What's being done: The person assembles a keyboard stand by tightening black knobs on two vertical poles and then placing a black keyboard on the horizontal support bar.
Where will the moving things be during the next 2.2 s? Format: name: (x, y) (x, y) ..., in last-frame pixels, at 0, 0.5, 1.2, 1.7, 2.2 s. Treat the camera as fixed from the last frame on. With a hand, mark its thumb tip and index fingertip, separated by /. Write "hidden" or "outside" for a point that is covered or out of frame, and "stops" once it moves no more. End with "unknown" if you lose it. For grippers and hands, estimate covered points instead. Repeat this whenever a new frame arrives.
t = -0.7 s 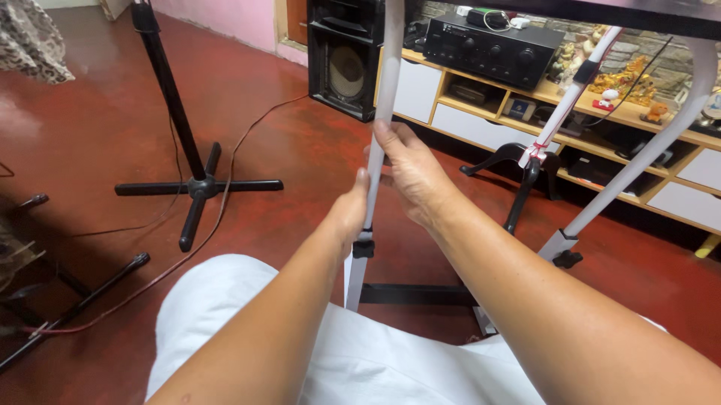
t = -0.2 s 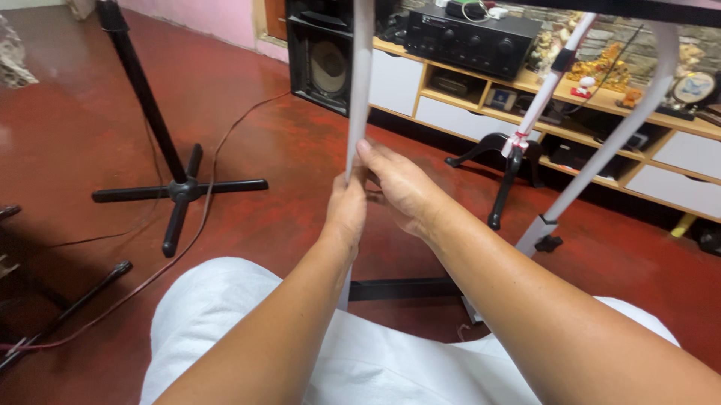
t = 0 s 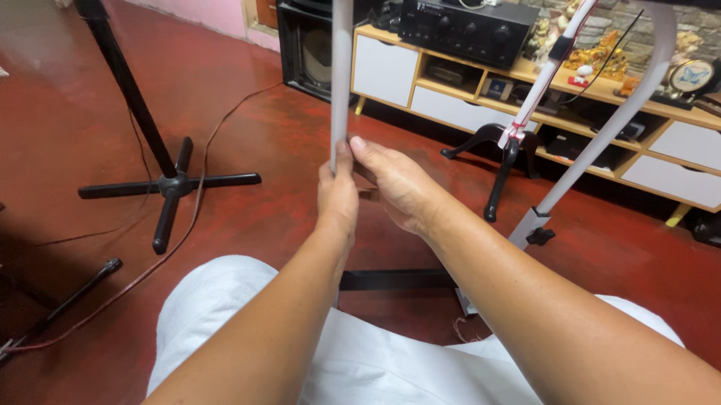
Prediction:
left hand: (340, 143)/(344, 156) (317, 122)/(332, 144) (304, 137)/(331, 151) (350, 143)/(306, 160) (357, 152)/(309, 159)
right hand: (359, 139)/(335, 145) (341, 137)/(321, 153) (352, 123)/(326, 143) (364, 129)/(343, 153) (368, 127)/(342, 152)

